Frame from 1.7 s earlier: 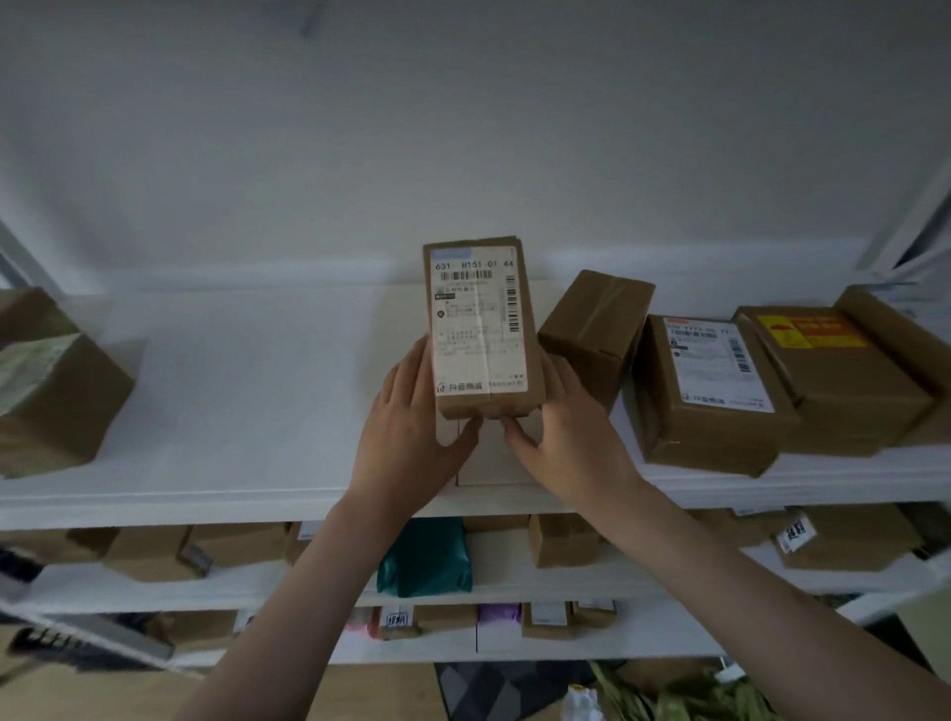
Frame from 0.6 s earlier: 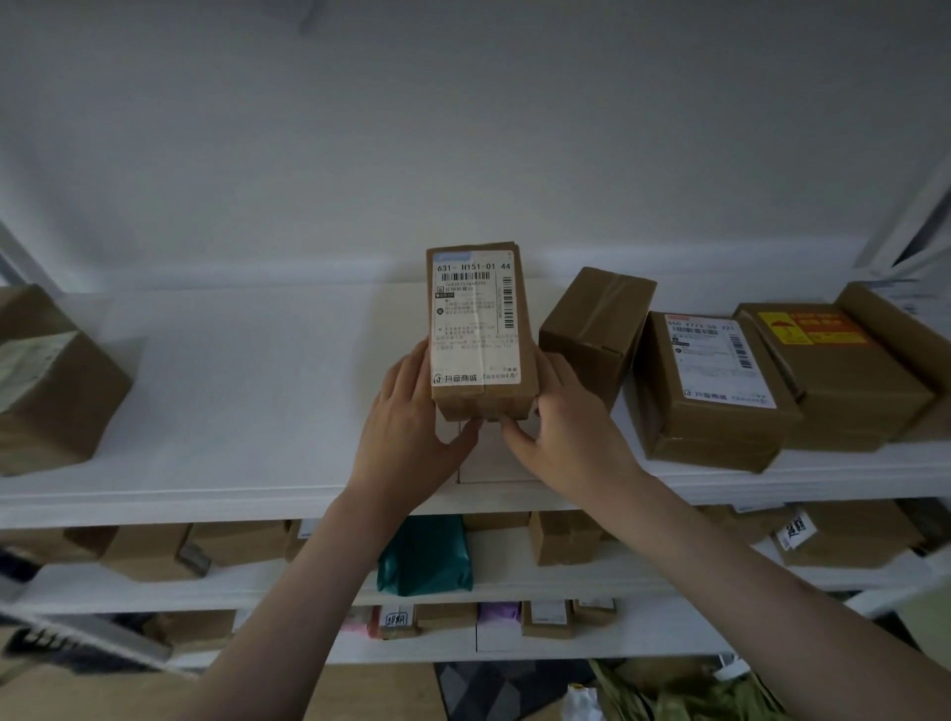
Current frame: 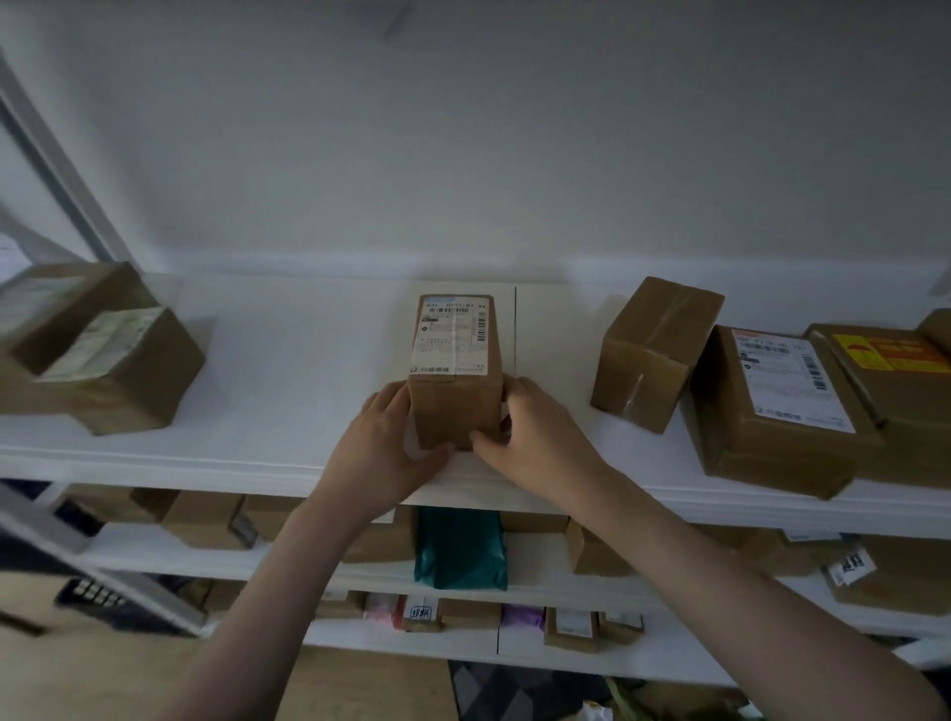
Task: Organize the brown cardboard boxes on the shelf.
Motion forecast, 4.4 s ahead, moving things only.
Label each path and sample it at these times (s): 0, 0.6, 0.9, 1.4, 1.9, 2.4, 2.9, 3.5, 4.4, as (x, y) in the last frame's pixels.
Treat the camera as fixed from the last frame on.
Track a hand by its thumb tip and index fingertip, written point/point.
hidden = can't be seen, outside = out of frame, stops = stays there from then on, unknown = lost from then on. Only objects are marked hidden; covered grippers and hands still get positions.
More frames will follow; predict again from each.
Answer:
brown cardboard box with blue-marked label: (456, 369) (344, 355) stops
taped brown cardboard box with red-marked label: (655, 352) (655, 352) (655, 352) (657, 349) (667, 382) (550, 363) (528, 376) (580, 368) (480, 359)
left hand: (453, 445)/(437, 386) (331, 449)/(320, 443) (444, 479)/(449, 474) (639, 397)/(611, 363) (654, 443)/(627, 355) (535, 443)/(502, 378) (499, 431)/(483, 389) (550, 419)/(523, 332) (471, 421)/(459, 391)
right hand: (469, 429)/(480, 390) (421, 424)/(437, 374) (596, 449)/(618, 398) (645, 424)/(689, 370) (668, 461)/(706, 401) (572, 415)/(589, 361) (554, 427)/(574, 367) (607, 443)/(618, 421) (508, 401)/(528, 335)

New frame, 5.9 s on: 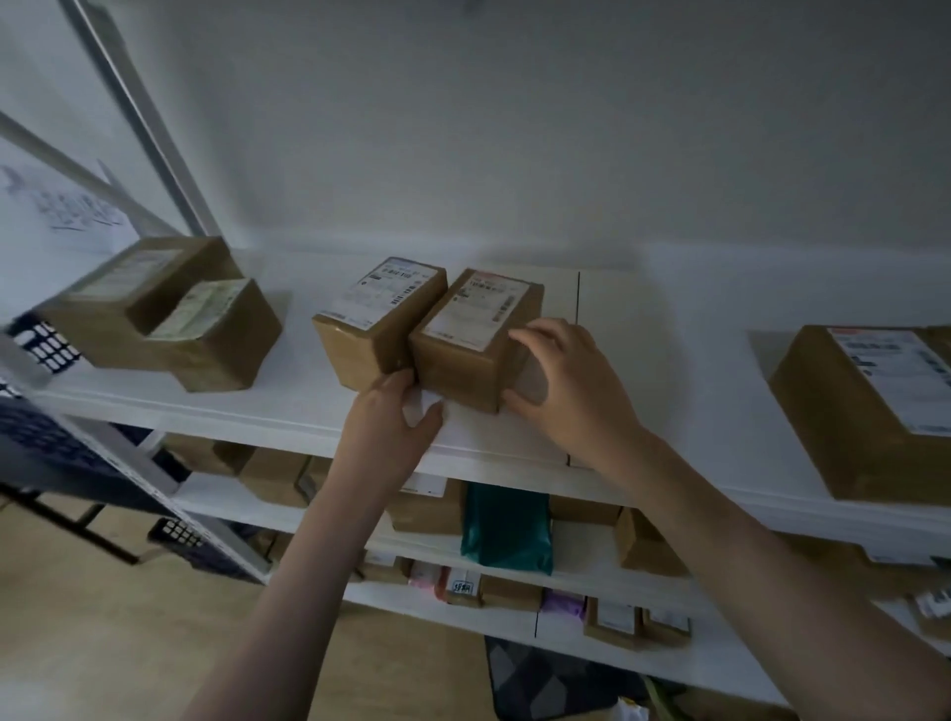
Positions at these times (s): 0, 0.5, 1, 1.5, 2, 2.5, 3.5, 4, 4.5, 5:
taped brown cardboard box with red-marked label: (475, 337) (502, 331) (576, 300) (643, 284) (593, 353) (482, 354) (444, 345) stops
wide brown cardboard box with red-marked label: (869, 409) (869, 409) (869, 409) (869, 409) (869, 409) (869, 409) (869, 409) (854, 401) (859, 350) (870, 347)
left hand: (441, 401)/(427, 387) (466, 383)/(455, 351) (560, 359)/(546, 303) (601, 381)/(583, 306) (563, 426)/(551, 353) (468, 415)/(458, 363) (836, 500)/(840, 469) (888, 496)/(835, 386) (883, 451)/(852, 338) (896, 461)/(858, 350)
right hand: (505, 392)/(516, 332) (524, 397)/(548, 334) (586, 364)/(612, 303) (664, 379)/(700, 313) (615, 418)/(633, 357) (502, 406)/(512, 350) outside (932, 489)/(931, 465) (923, 456)/(935, 411) outside

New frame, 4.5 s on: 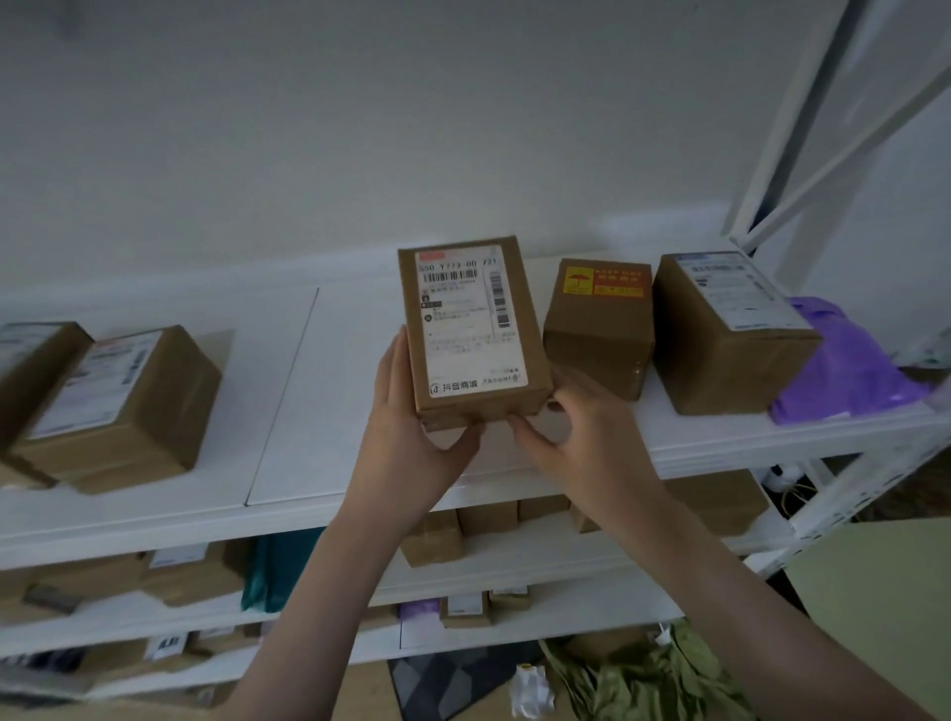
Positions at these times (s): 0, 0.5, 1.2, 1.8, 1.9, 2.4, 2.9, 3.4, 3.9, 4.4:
wide brown cardboard box with red-marked label: (473, 332) (462, 331) (376, 385) (250, 395) stops
brown cardboard box with yellow sticker: (600, 324) (600, 324) (600, 324) (600, 324) (600, 324) (600, 324) (610, 326) (594, 352) (472, 369) (456, 367)
left hand: (484, 421)/(435, 328) (472, 433)/(423, 342) (386, 467)/(347, 384) (240, 481)/(181, 448) (234, 498)/(186, 475) (479, 446)/(456, 407) (587, 389)/(555, 337) (566, 433)/(521, 354) (459, 448)/(441, 406) (443, 426)/(409, 353)
right hand: (509, 418)/(514, 377) (505, 427)/(511, 366) (411, 452)/(415, 416) (304, 493)/(314, 428) (358, 498)/(365, 431) (624, 449)/(644, 390) (612, 415)/(628, 366) (614, 441)/(643, 374) (504, 427)/(535, 352) (492, 438)/(497, 391)

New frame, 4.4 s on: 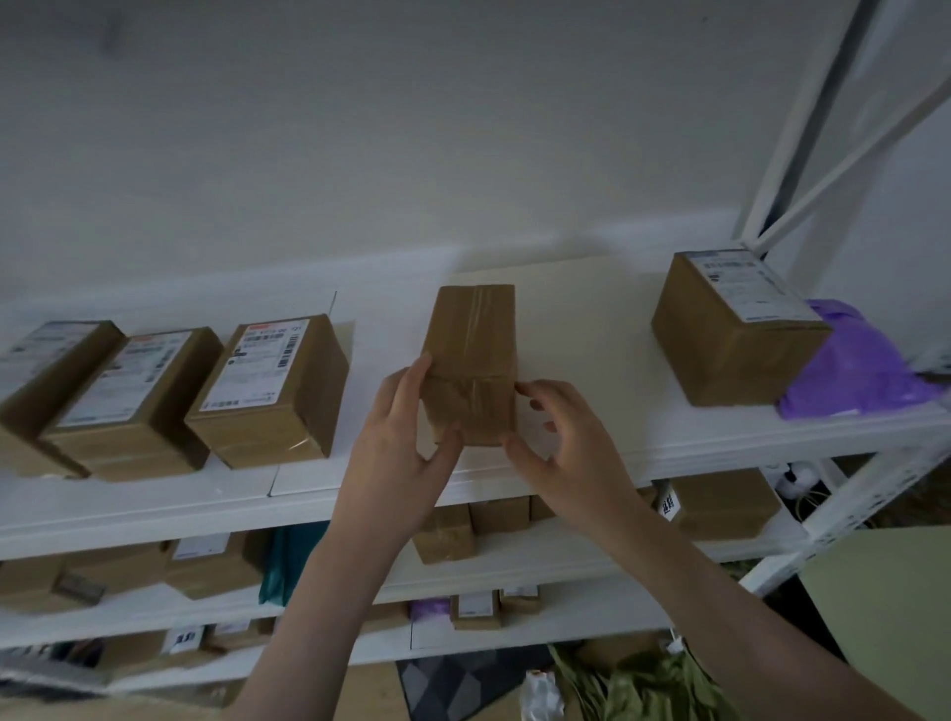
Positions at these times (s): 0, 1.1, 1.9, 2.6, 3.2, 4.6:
brown cardboard box with yellow sticker: (471, 363) (466, 357) (409, 372) (418, 356) (432, 328) (376, 374)
left hand: (459, 420)/(426, 349) (458, 432)/(424, 379) (381, 428)/(369, 390) (427, 417)/(395, 363) (421, 420)/(386, 346) (573, 445)/(569, 440)
right hand: (506, 432)/(510, 387) (493, 420)/(511, 374) (430, 414)/(442, 357) (435, 414)/(435, 365) (462, 415)/(469, 344) (849, 378)/(871, 342)

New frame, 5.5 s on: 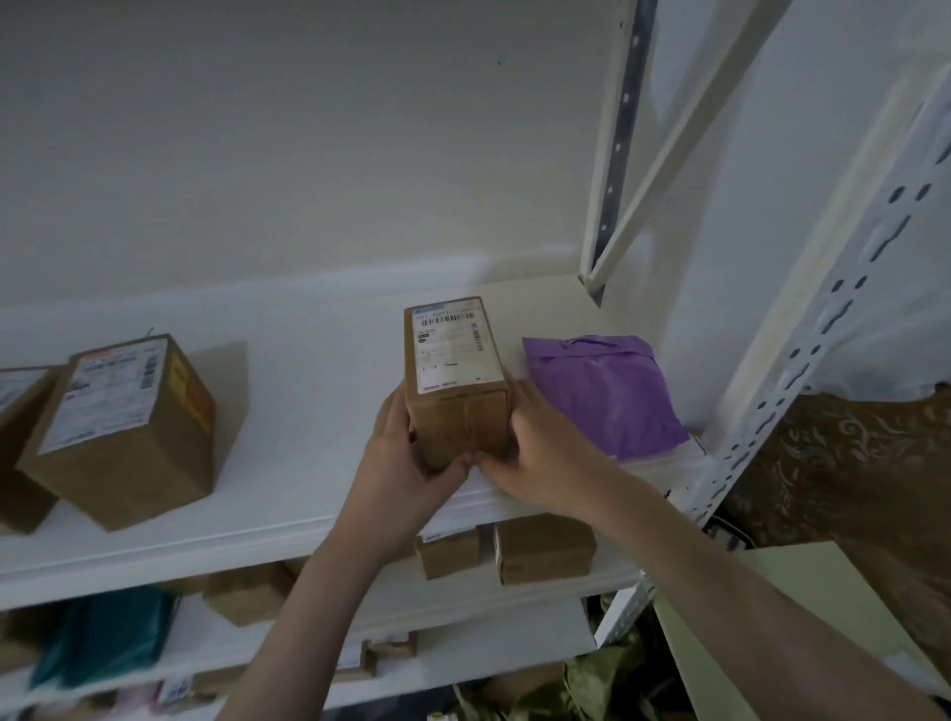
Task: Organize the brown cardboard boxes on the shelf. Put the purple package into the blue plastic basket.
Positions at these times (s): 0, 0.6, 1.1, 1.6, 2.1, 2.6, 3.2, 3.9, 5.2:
tall brown cardboard box with blue-marked label: (456, 381) (352, 339) (351, 348) (277, 415) (192, 422) stops
purple plastic mailer package: (606, 392) (606, 392) (606, 392) (606, 392) (606, 392) (606, 392) (577, 400) (463, 369) (385, 349)
left hand: (473, 455)/(438, 379) (355, 438)/(289, 356) (350, 443)/(288, 357) (278, 499)/(232, 421) (165, 519)/(150, 493) (382, 484)/(385, 483) (558, 476)/(543, 447) (442, 442)/(443, 397) (349, 412)/(352, 384)
right hand: (467, 456)/(478, 357) (369, 438)/(377, 346) (365, 443)/(375, 350) (289, 484)/(291, 400) (229, 510)/(235, 434) (596, 414)/(622, 379) (605, 453)/(648, 444) (459, 414)/(488, 339) (432, 394)/(433, 362)

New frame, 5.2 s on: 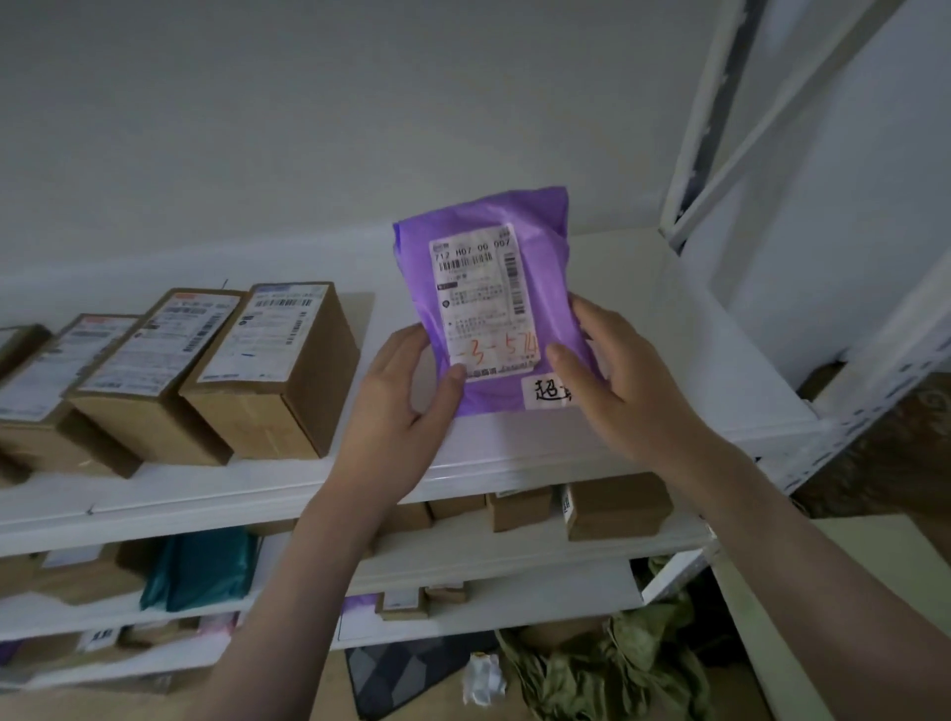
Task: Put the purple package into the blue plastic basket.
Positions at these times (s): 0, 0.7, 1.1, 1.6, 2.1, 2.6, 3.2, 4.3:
purple plastic mailer package: (490, 300) (194, 360) outside outside outside outside outside outside
left hand: (458, 364)/(458, 336) (168, 452)/(160, 402) outside unknown
right hand: (546, 348)/(540, 315) (287, 420)/(277, 352) outside outside outside outside outside outside

